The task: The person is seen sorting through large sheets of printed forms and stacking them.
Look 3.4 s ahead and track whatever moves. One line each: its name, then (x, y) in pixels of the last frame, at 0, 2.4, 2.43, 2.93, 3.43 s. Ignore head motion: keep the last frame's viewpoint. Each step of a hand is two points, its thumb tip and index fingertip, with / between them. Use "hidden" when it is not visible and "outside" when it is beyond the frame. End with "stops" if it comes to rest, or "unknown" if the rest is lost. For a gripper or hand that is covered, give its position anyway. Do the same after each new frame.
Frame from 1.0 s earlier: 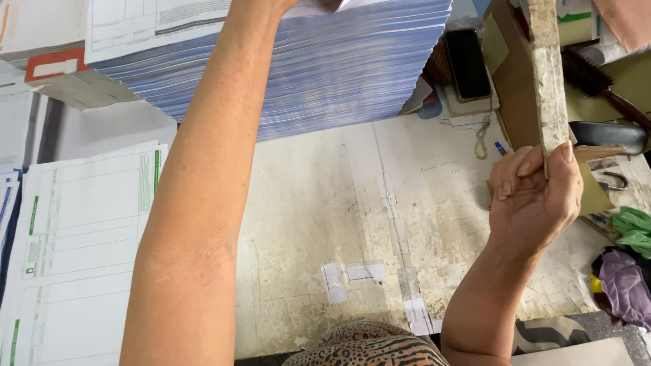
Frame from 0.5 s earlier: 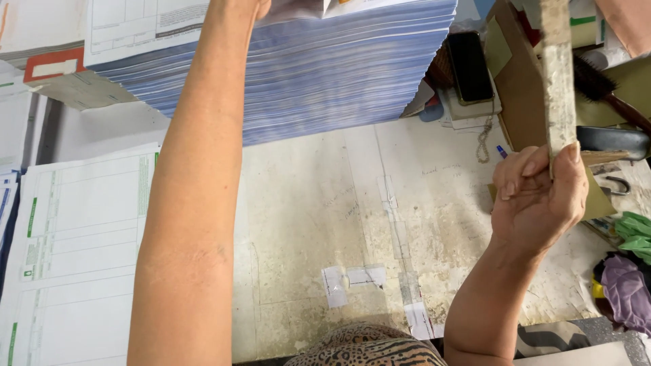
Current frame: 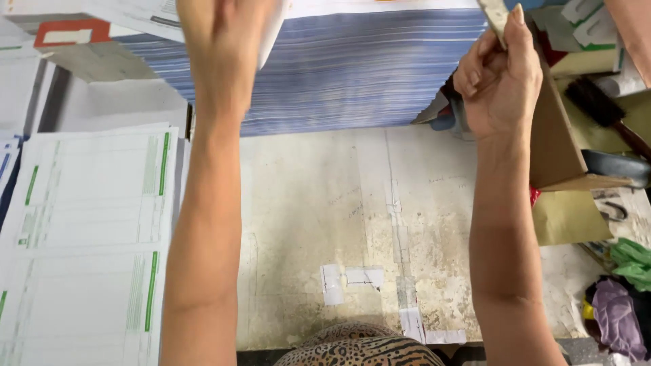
long worn flat stick: (494, 14) hidden hidden (426, 67) (426, 67)
large sheet with blank white side: hidden outside outside (194, 175) (321, 23)
right hand: (535, 27)/(495, 64) (187, 291)/(201, 223) (171, 302)/(182, 223) (344, 185)/(344, 154) outside

